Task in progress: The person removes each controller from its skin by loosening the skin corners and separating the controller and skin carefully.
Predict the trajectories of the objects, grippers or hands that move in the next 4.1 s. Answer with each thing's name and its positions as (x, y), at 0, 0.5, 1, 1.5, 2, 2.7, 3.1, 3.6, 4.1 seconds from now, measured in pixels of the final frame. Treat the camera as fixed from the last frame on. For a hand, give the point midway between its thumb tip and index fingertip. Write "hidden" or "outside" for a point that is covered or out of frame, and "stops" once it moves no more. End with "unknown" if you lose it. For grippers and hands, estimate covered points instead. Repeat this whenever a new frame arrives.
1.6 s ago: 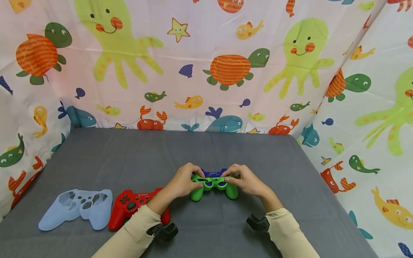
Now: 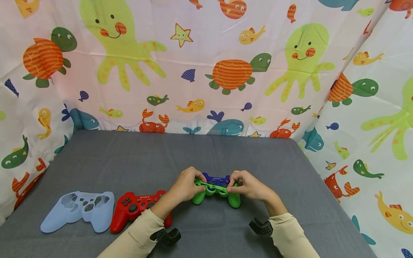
green silicone controller skin: (217, 190) (217, 189) (217, 189) (217, 183) (220, 176) (223, 175) stops
dark blue game controller: (217, 182) (217, 181) (218, 181) (218, 175) (220, 170) (222, 168) (223, 167) stops
left hand: (208, 186) (207, 186) (205, 187) (206, 185) (208, 177) (211, 176) (208, 174) stops
right hand: (230, 190) (231, 185) (234, 187) (233, 181) (235, 176) (239, 177) (239, 174) (242, 178) (241, 180)

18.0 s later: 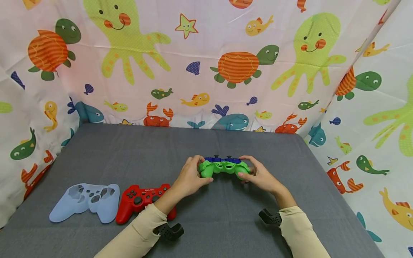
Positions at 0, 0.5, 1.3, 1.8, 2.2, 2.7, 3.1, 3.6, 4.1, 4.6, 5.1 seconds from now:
green silicone controller skin: (224, 168) (224, 167) (223, 169) (223, 169) (223, 173) (224, 172) (224, 171) (224, 172) (225, 175) (227, 176) (229, 176)
left hand: (211, 170) (207, 168) (207, 172) (208, 173) (209, 177) (207, 174) (207, 175) (206, 176) (210, 179) (215, 179) (220, 180)

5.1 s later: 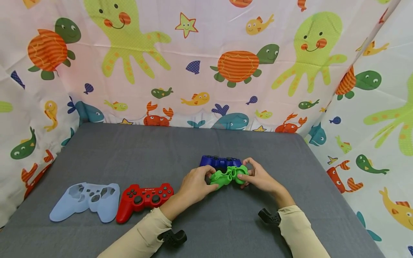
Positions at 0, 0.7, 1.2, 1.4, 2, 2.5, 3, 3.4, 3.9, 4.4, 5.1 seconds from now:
green silicone controller skin: (229, 176) (231, 176) (230, 176) (230, 176) (230, 177) (230, 176) (230, 176) (231, 176) (232, 175) (236, 174) (248, 166)
left hand: (220, 179) (221, 172) (217, 167) (213, 165) (210, 165) (209, 165) (208, 164) (208, 165) (208, 165) (208, 164) (209, 169)
right hand: (241, 170) (242, 170) (242, 171) (242, 171) (243, 171) (243, 174) (242, 173) (242, 174) (243, 175) (247, 174) (255, 165)

